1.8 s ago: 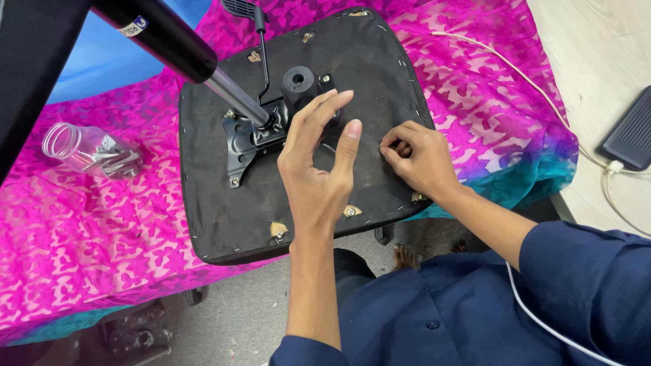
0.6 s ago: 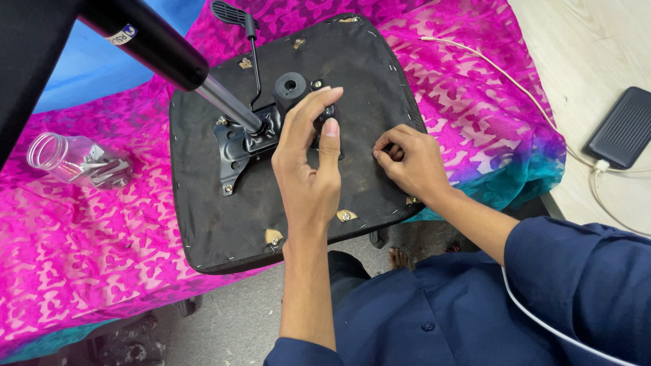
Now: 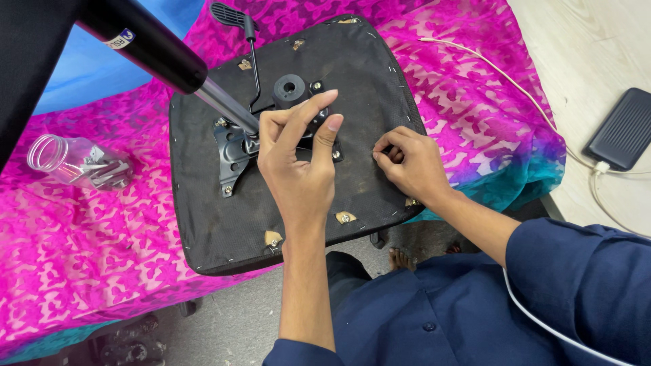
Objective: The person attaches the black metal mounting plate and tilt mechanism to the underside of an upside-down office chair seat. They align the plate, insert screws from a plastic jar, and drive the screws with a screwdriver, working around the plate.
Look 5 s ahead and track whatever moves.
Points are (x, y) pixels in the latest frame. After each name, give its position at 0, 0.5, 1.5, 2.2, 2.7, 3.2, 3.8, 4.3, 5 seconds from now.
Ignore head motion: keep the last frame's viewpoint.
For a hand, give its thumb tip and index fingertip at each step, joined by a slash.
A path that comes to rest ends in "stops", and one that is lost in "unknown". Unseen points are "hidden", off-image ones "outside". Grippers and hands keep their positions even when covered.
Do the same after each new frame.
black-handled screwdriver: (316, 122) (300, 118) (328, 121) (320, 120) (330, 126) (316, 130) (317, 129) (328, 134) (312, 127)
left hand: (344, 120)/(330, 97) (321, 115)/(308, 91) (353, 111)/(344, 90) (342, 108)/(340, 91) (357, 121)/(348, 107) (346, 126)/(327, 114) (344, 128)/(327, 108) (352, 129)/(345, 113) (332, 126)/(313, 98)

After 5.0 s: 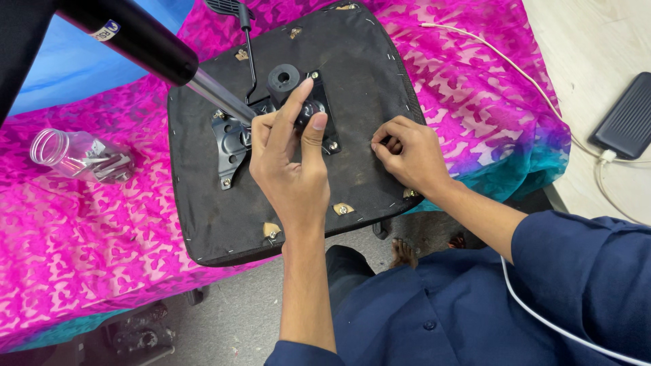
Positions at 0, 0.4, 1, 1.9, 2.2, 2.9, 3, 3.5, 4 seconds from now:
black-handled screwdriver: (306, 116) (319, 120) (318, 116) (308, 124) (309, 119) (305, 115) (308, 117) (292, 129) (295, 116)
left hand: (327, 114)/(307, 85) (333, 119)/(334, 98) (345, 119)/(322, 87) (338, 121)/(318, 100) (338, 122)/(318, 103) (315, 112)/(307, 87) (320, 119)/(313, 100) (320, 122)/(305, 110) (320, 111)/(291, 82)

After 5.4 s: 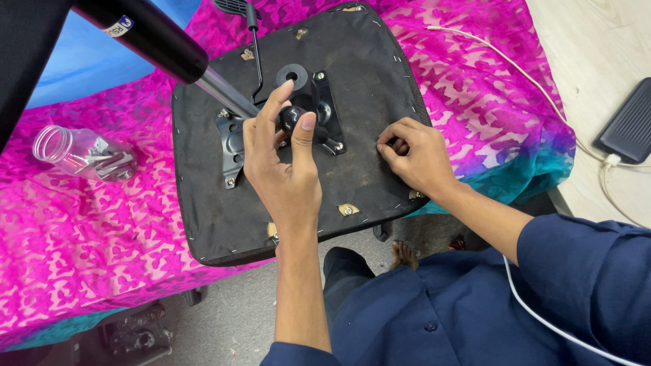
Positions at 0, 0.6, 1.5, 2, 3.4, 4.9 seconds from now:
black-handled screwdriver: (293, 120) (301, 128) (310, 119) (307, 112) (315, 116) (303, 115)
left hand: (312, 114)/(290, 88) (287, 118)/(285, 94) (340, 116)/(318, 98) (329, 112)/(312, 82) (340, 115)/(320, 89) (318, 110)/(313, 90)

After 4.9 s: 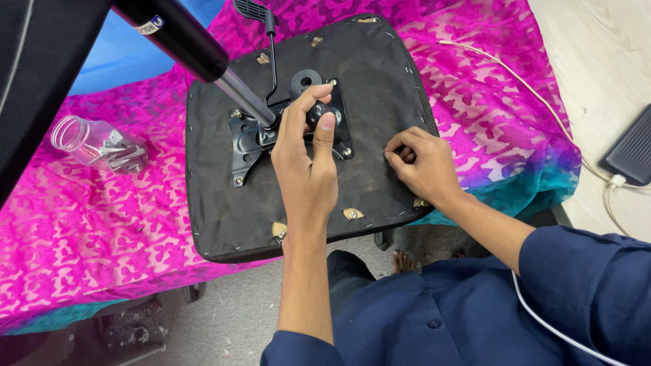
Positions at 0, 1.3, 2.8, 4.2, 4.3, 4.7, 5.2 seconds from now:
left hand: (332, 111)/(328, 92) (351, 121)/(331, 102) (356, 118)/(332, 98) (353, 119)/(334, 95) (343, 119)/(321, 94) (328, 116)/(330, 92) (354, 118)/(339, 100)

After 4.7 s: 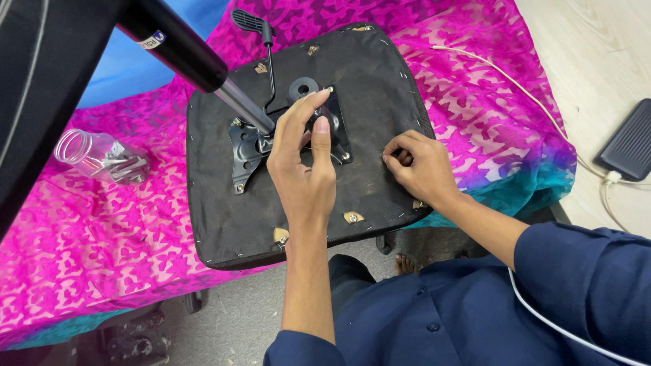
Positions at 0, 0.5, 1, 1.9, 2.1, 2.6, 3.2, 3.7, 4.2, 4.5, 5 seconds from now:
black-handled screwdriver: (313, 121) (321, 127) (311, 112) (312, 111) (312, 107) (324, 104) (346, 104) (341, 118) (332, 119) (311, 133) (198, 174)
left hand: (323, 119)/(324, 95) (349, 120)/(334, 103) (316, 108)/(313, 81) (331, 102)/(308, 79) (328, 101)/(313, 75) (334, 107)/(329, 86) (365, 106)/(357, 81) (369, 121)/(347, 97) (358, 128)/(330, 90) (338, 135)/(296, 123) (181, 156)/(146, 147)
right hand: (387, 159)/(388, 153) (386, 158)/(388, 152) (387, 157)/(389, 151) (388, 156)/(392, 152) (388, 156)/(391, 154) (389, 157)/(393, 153) (388, 160)/(391, 156) (340, 173)/(341, 136) (329, 140)/(331, 127) (325, 158)/(323, 130) (370, 172)/(368, 162)

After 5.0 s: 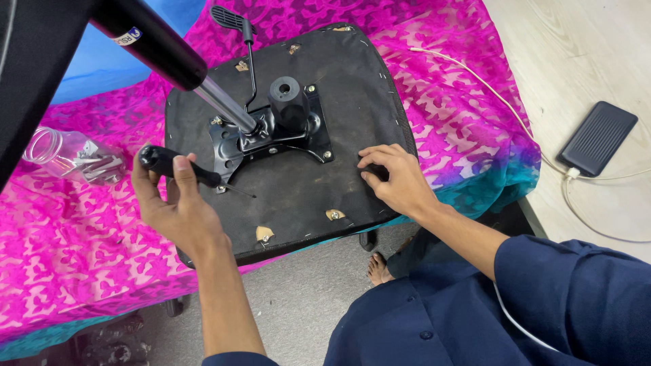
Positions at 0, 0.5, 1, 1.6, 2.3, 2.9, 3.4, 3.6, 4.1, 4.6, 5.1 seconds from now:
black-handled screwdriver: (196, 174) (146, 195) (161, 182) (209, 187) (113, 221) (108, 202) (91, 205) (151, 183) (161, 197) (163, 184) (159, 182)
left hand: (181, 155)/(145, 145) (129, 189)/(87, 186) (155, 164)/(120, 160) (180, 218)/(196, 212) (144, 224)/(166, 202) (130, 219)/(152, 197) (119, 226)/(140, 203) (137, 223)/(157, 201) (144, 195)/(116, 202) (152, 179)/(117, 175) (149, 173)/(111, 166)

